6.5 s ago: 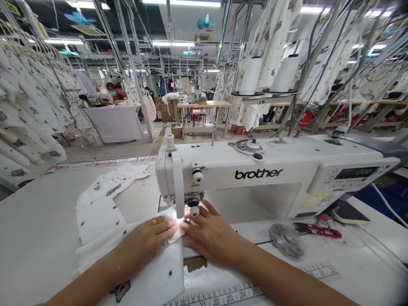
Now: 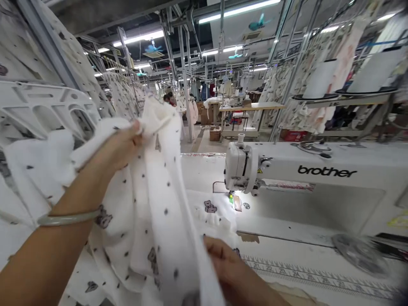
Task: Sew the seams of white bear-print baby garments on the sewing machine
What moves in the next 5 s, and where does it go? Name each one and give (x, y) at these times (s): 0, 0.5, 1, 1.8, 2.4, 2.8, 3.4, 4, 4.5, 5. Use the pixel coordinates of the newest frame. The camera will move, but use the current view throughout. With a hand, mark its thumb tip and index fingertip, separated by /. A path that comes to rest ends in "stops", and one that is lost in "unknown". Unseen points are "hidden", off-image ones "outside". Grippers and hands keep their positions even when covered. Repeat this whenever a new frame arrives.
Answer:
large white bear-print garment panel: (153, 212) (143, 206) (169, 212) (170, 194) (179, 195) (177, 191) (177, 192) (177, 196) stops
left hand: (119, 102)/(137, 111) (212, 255)/(214, 231) (187, 159)/(174, 167) (215, 197)/(211, 195) unknown
right hand: (200, 269)/(182, 256) (221, 218)/(194, 220) unknown

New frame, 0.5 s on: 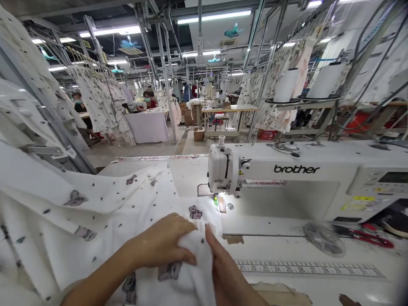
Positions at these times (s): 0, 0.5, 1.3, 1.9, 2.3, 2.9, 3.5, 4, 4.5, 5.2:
large white bear-print garment panel: (115, 225) (148, 227) (150, 205) (160, 205) (158, 200) (158, 202) (159, 206) (161, 203) (160, 204) (165, 205)
left hand: (197, 268)/(199, 240) (167, 164)/(153, 174) (199, 201)/(196, 199) unknown

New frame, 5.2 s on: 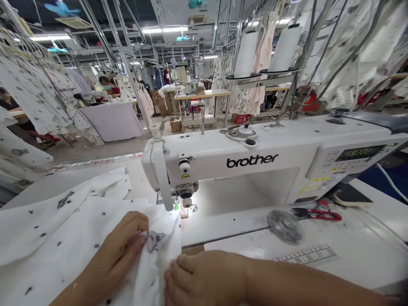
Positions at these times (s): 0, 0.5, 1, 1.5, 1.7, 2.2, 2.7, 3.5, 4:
small white bear-print garment piece: hidden hidden (182, 275) (184, 293) (174, 281) (177, 275) (180, 280) (184, 276) (182, 275)
large white bear-print garment panel: (83, 238) (97, 232) (87, 231) (90, 232) (86, 233) (87, 231) (96, 228) (92, 229) (97, 225)
left hand: (145, 237)/(147, 242) (160, 255)/(177, 244) (166, 230)/(173, 228) (156, 262)/(167, 246) (149, 223)/(156, 222) (153, 237)/(169, 228) (166, 249)/(180, 239) (167, 217)/(171, 224) (167, 233)/(182, 228)
right hand: outside/(172, 295) (178, 290)/(185, 285) (181, 254)/(184, 253) (185, 280)/(193, 274) (175, 261)/(187, 254) (177, 241)/(176, 244) (183, 268)/(196, 257) (182, 251)/(193, 246) (184, 255)/(193, 249)

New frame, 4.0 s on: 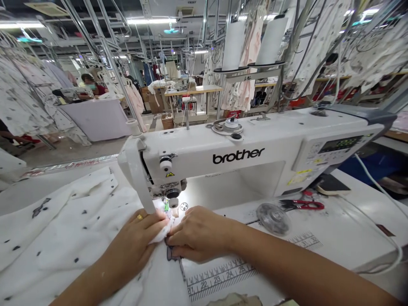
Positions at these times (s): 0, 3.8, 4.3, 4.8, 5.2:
large white bear-print garment panel: (73, 234) outside outside outside (29, 282)
right hand: (173, 255)/(183, 248) outside outside outside outside

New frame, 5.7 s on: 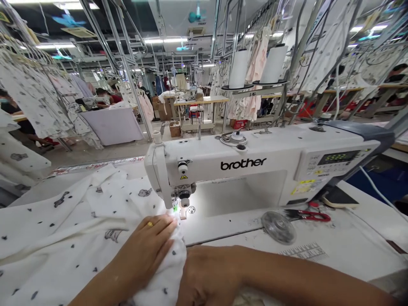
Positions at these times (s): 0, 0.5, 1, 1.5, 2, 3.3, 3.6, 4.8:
large white bear-print garment panel: (89, 234) (102, 222) (97, 226) (96, 225) (100, 226) (92, 231) (93, 225) (95, 227)
left hand: (169, 238)/(180, 224) (167, 226)/(179, 213) (163, 215)/(168, 219) (150, 225)/(154, 219) (154, 229)/(175, 221) (148, 227)/(172, 214) (156, 210)/(170, 211) (153, 212)/(170, 210)
right hand: outside (191, 301)/(203, 291) (181, 295)/(185, 294) (178, 302)/(178, 291) (182, 281)/(190, 284) (180, 252)/(185, 259) (180, 236)/(185, 245) (183, 226)/(180, 232)

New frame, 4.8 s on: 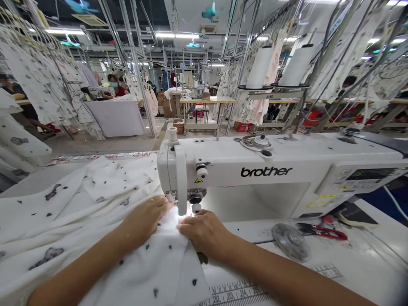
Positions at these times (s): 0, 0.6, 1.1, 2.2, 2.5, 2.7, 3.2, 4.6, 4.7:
large white bear-print garment panel: (96, 225) (95, 234) (95, 228) (108, 227) (106, 225) (107, 224) (107, 226) (97, 223) (98, 223)
left hand: (157, 213)/(174, 212) (172, 239)/(180, 233) (170, 211)/(157, 227) (173, 231)/(176, 234) (176, 234)/(173, 230) (169, 224)/(170, 224) (170, 231)/(181, 227) (162, 226)/(180, 220) (162, 225)/(180, 221)
right hand: (188, 231)/(185, 237) (189, 223)/(186, 222) (185, 227)/(187, 230) (192, 242)/(193, 244) (191, 243)/(194, 244) (192, 243)/(195, 245) (191, 242)/(194, 244) (189, 231)/(186, 223) (189, 229)/(186, 221)

